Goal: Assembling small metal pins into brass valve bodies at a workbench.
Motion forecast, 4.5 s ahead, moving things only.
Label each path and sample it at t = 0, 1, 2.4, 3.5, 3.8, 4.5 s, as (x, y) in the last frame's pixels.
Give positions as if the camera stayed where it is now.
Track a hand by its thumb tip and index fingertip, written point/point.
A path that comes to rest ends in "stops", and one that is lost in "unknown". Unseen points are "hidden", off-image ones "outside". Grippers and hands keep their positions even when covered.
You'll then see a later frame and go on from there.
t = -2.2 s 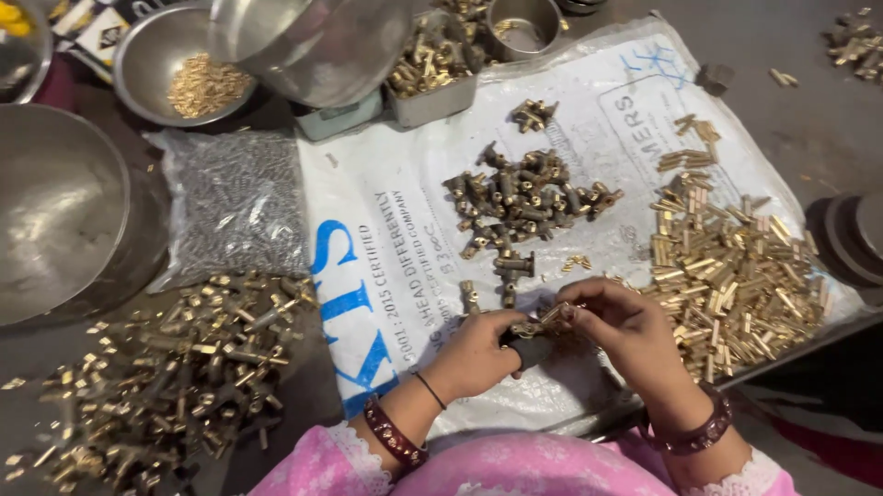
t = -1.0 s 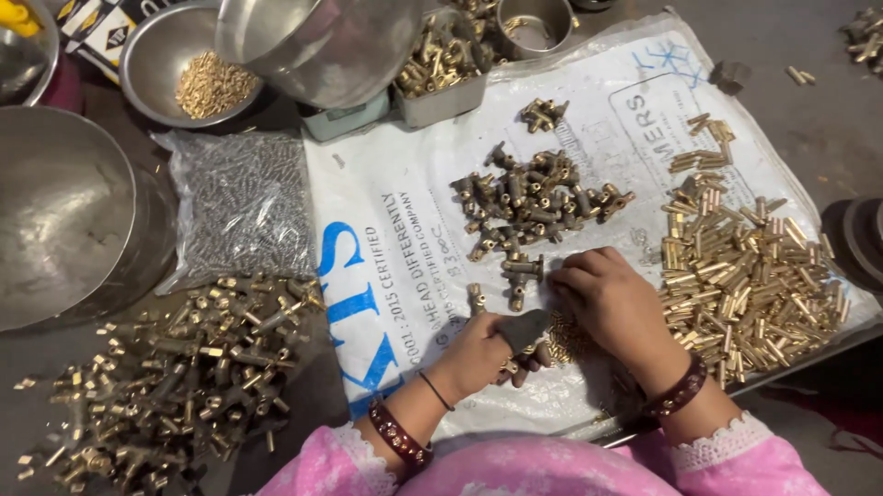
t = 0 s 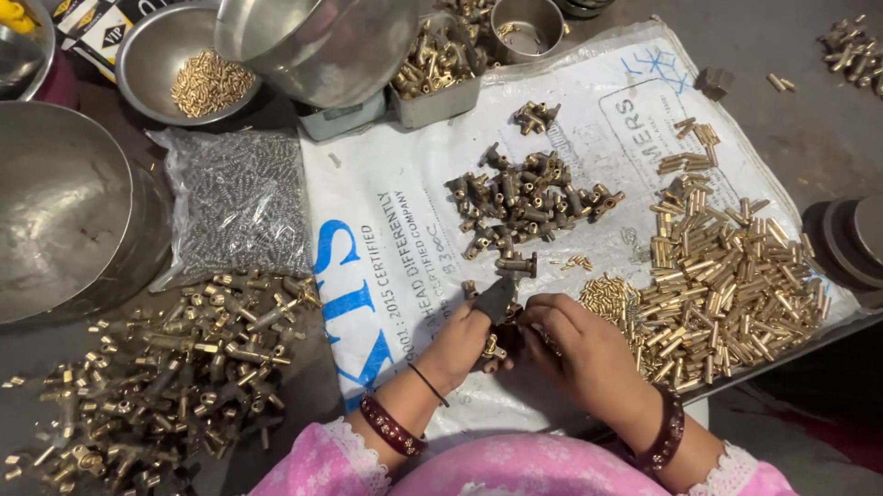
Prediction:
handful of brass valve bodies: (495, 346) (508, 365) (513, 328) stops
left hand: (496, 301)/(516, 322) (524, 344)/(535, 360) (525, 346)/(536, 320) (518, 344)/(515, 307) (521, 347)/(532, 330) (523, 349)/(533, 325)
right hand: (528, 336)/(525, 320) (538, 267)/(538, 252) (556, 337)/(548, 322) (562, 342)/(554, 325) (560, 337)/(548, 323) (556, 337)/(541, 333)

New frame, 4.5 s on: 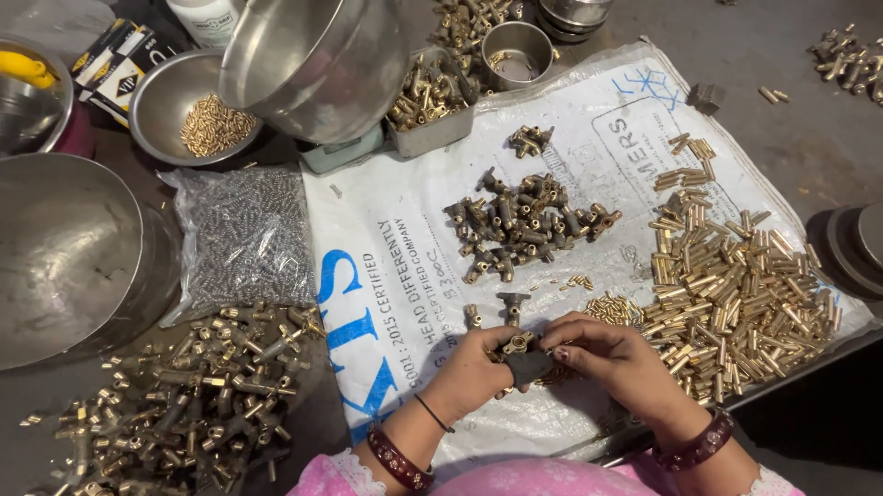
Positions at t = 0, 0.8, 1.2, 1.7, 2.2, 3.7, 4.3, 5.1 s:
handful of brass valve bodies: (516, 347) (522, 357) (525, 354) (523, 356) (530, 355) (497, 368) (497, 372) hidden
left hand: (529, 368)/(538, 343) (530, 374)/(542, 349) (535, 369)/(542, 344) (546, 376)/(548, 363) (534, 376)/(544, 357) (497, 316)/(520, 333) (507, 318)/(523, 327) (445, 376)/(457, 354)
right hand: (560, 354)/(545, 351) (553, 353)/(552, 337) (669, 255)/(673, 240) (660, 260)/(665, 239) (571, 331)/(558, 314) (544, 357)/(535, 336) (535, 357)/(533, 346) (528, 401)/(537, 388)

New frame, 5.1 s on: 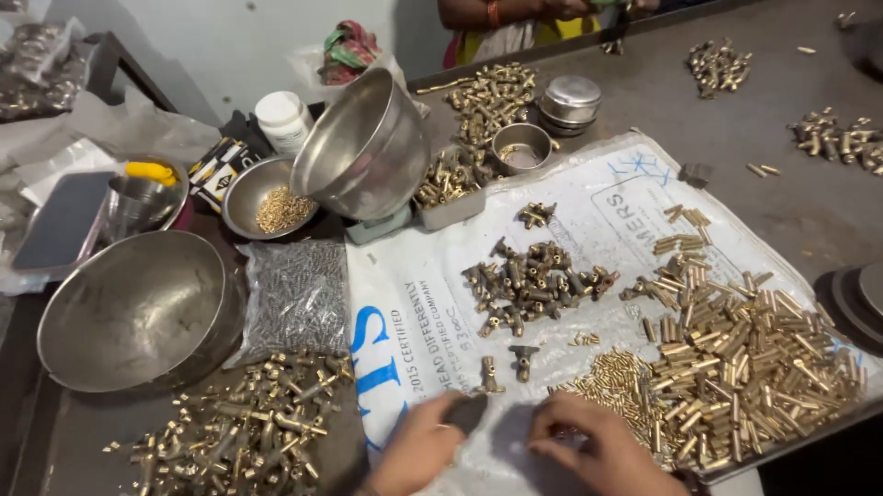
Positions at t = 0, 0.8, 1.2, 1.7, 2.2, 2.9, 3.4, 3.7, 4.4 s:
handful of brass valve bodies: hidden hidden (504, 390) (556, 420) (541, 410) (544, 417) (523, 430) (522, 421) (517, 420)
left hand: (460, 426)/(472, 408) (475, 380)/(494, 361) (512, 409)/(522, 392) (557, 443)/(569, 411) (553, 424)/(563, 405) (538, 443)/(556, 424) (533, 390)/(543, 427) (524, 378)/(536, 420) (517, 381)/(531, 409)
right hand: (536, 451)/(544, 439) (552, 435)/(534, 417) (564, 439)/(559, 429) (583, 428)/(583, 417) (652, 330)/(663, 321) (568, 403)/(564, 401) (552, 351)/(547, 338) (557, 364)/(553, 349) (531, 417)/(532, 406)

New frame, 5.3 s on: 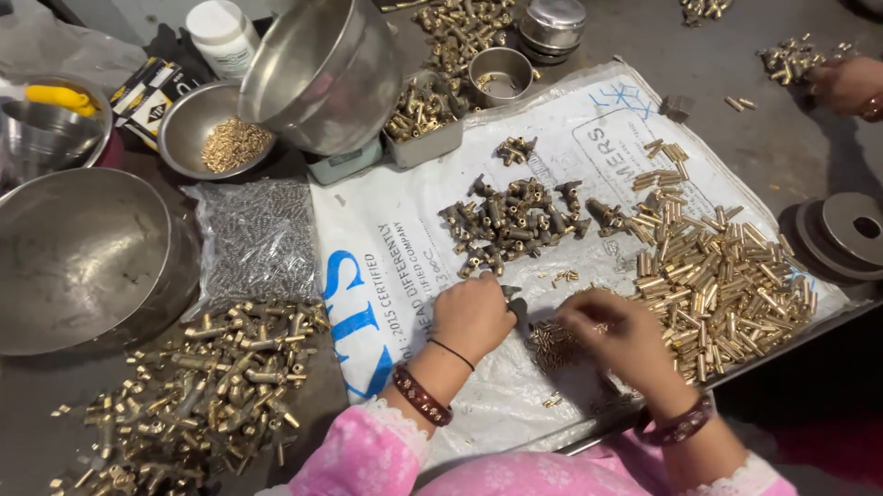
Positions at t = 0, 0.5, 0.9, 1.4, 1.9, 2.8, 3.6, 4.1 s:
handful of brass valve bodies: (504, 335) (507, 324) (533, 346) (523, 355) (530, 351) hidden (528, 362) (548, 369)
left hand: (507, 309)/(486, 296) (502, 345)/(527, 332) (542, 366)/(562, 352) (528, 377)/(545, 361) (530, 373)/(553, 350) (528, 399)/(543, 378) (534, 391)/(547, 373) (550, 391)/(564, 370)
right hand: (573, 318)/(568, 309) (629, 285)/(623, 271) (603, 325)/(604, 310) (547, 354)/(548, 342) (637, 265)/(637, 255) (396, 328)/(360, 316) (539, 327)/(536, 310) (580, 362)/(563, 353)

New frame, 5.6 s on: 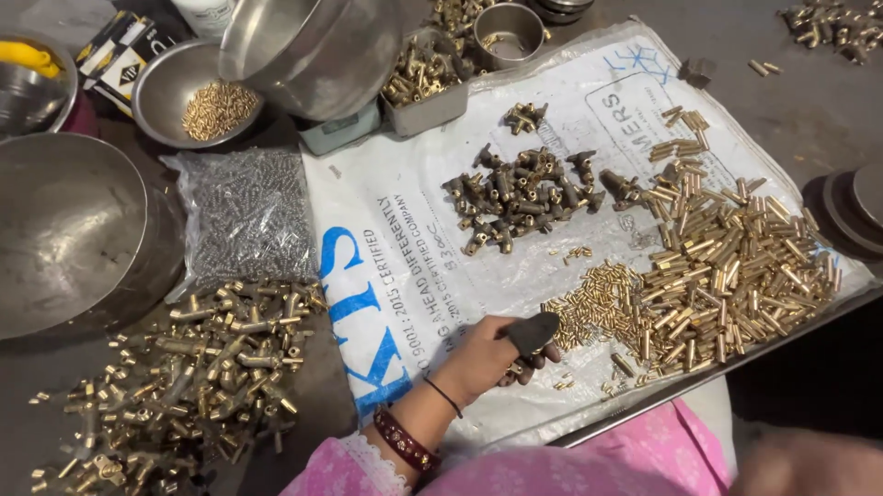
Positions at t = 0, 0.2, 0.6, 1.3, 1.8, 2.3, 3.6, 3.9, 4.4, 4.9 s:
handful of brass valve bodies: (526, 362) (526, 363) (521, 364) (503, 339) (495, 341) (498, 348) (501, 357) (501, 359) (494, 348) (498, 340)
left hand: (543, 323)/(553, 356) (543, 334)/(554, 356) (541, 342)/(553, 355) (503, 288)/(526, 329) (483, 281)/(512, 315) (499, 290)/(517, 321) (510, 298)/(537, 330) (503, 293)/(532, 331) (494, 293)/(512, 327) (498, 284)/(523, 328)
right hand: (607, 349)/(596, 293) (622, 368)/(605, 304) outside/(628, 449) (565, 261)/(560, 245) (533, 326)/(529, 311) (528, 332)/(528, 319) (529, 319)/(529, 293) (524, 329)/(528, 293) (559, 328)/(550, 305) (560, 317)/(555, 301)

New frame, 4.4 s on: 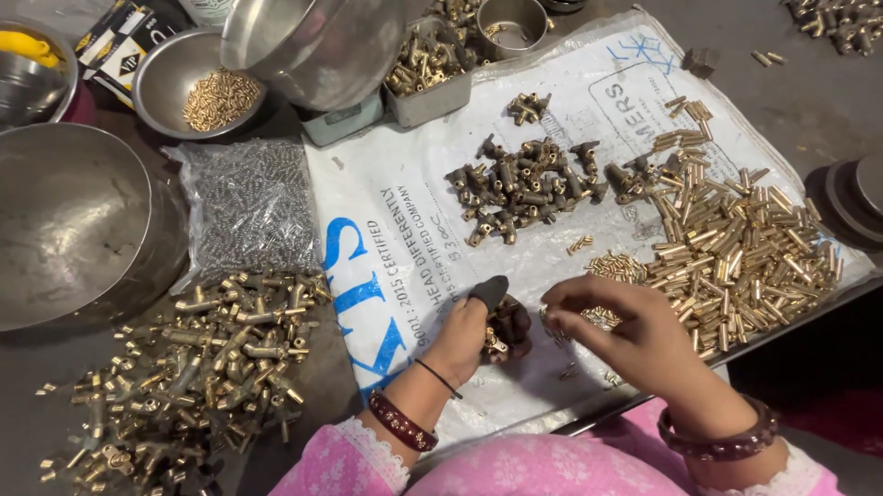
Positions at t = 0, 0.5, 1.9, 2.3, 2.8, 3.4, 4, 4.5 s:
handful of brass valve bodies: (499, 335) (503, 327) (504, 338) (509, 350) (510, 347) (510, 350) (513, 345) (516, 341)
left hand: (499, 281)/(517, 315) (504, 271)/(528, 315) (503, 290)/(521, 312) (510, 295)/(518, 311) (510, 300)/(524, 321) (513, 301)/(518, 319) (532, 330)/(540, 332) (526, 297)/(538, 328)
right hand: (565, 314)/(556, 291) (565, 305)/(560, 288) (536, 319)/(532, 306) (527, 331)/(532, 317) (535, 326)/(535, 312) (531, 330)/(534, 315) (584, 286)/(582, 274) (549, 320)/(545, 300)

